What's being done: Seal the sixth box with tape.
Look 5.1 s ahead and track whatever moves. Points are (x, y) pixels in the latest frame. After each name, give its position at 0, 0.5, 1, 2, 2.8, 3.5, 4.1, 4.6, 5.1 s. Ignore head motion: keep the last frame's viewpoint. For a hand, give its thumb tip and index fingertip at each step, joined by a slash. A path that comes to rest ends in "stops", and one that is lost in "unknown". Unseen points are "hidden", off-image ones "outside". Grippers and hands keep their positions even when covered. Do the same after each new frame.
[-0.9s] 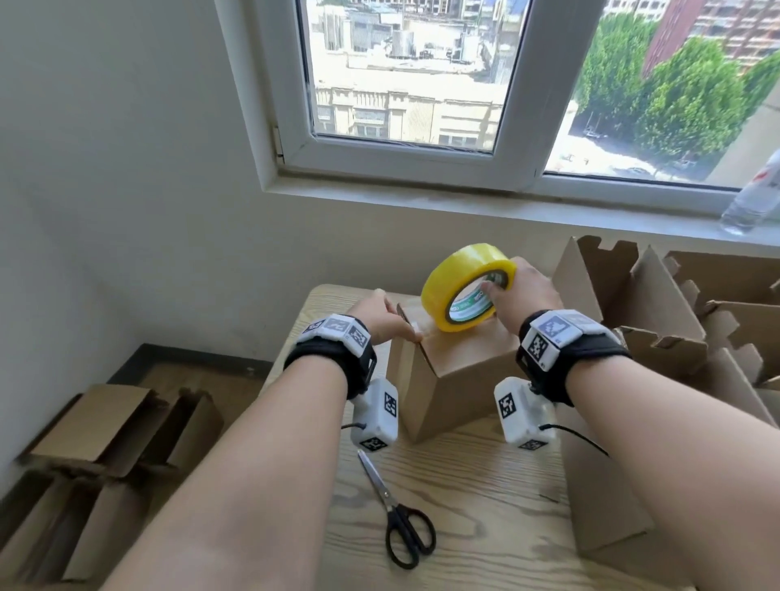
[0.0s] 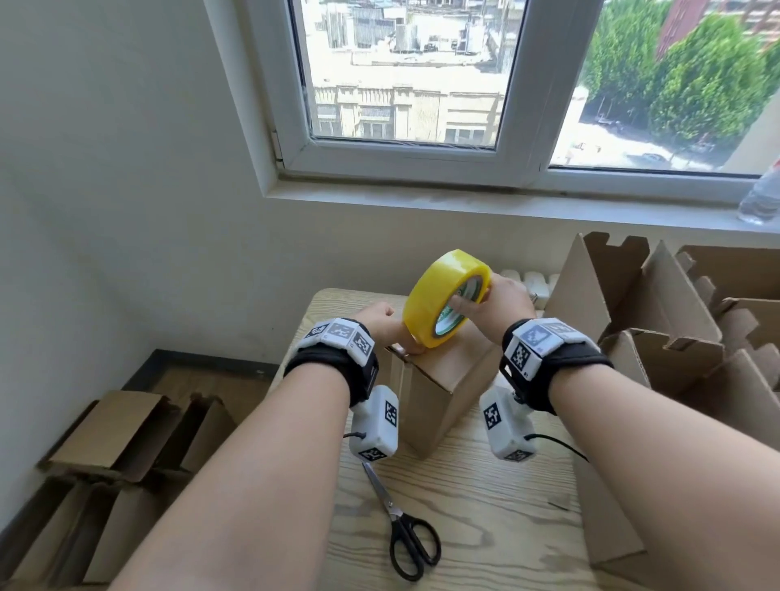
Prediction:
yellow tape roll: (446, 299) (446, 298) (450, 297) (450, 297) (450, 297) (442, 292) (431, 290) (403, 276) (376, 276)
black-handled scissors: (401, 522) (401, 522) (401, 522) (396, 516) (437, 482) (507, 398) (472, 374) (490, 362) (470, 345)
brown cardboard box: (441, 380) (443, 362) stops
left hand: (430, 346)/(405, 343) (426, 351)/(407, 317) (370, 365)/(372, 330) (354, 483)/(367, 475) (350, 420)/(371, 406) (434, 314)/(422, 313) (435, 302)/(415, 297) (408, 288)/(394, 285) (378, 279)/(361, 273)
right hand: (450, 294)/(465, 292) (456, 312)/(480, 295) (481, 364)/(487, 361) (404, 529)/(407, 511) (443, 492)/(439, 473) (495, 433)/(514, 415) (474, 385)/(487, 400) (485, 373)/(489, 373) (469, 358)/(477, 330)

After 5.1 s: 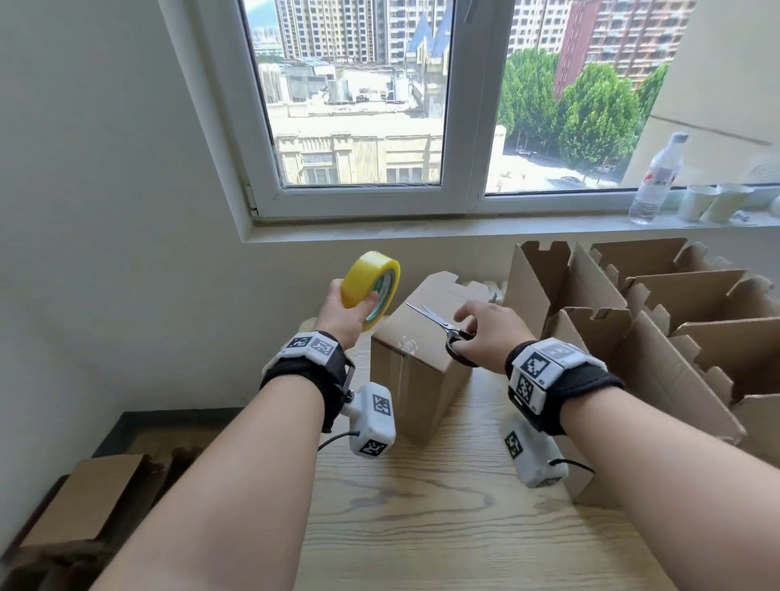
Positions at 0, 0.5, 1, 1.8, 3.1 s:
yellow tape roll: (370, 289) (306, 391) (325, 463) (332, 474) hidden
black-handled scissors: (451, 333) (361, 402) (388, 468) (395, 486) (395, 486)
brown cardboard box: (427, 351) (427, 351) (427, 351) (427, 351) (469, 332)
left hand: (374, 290)/(358, 288) (306, 419)/(296, 393) (335, 492)/(309, 472) (334, 494)/(323, 467) (458, 362)/(426, 317)
right hand: (453, 339)/(455, 319) (358, 409)/(352, 401) (386, 479)/(386, 468) (409, 464)/(399, 456) (496, 356)/(513, 340)

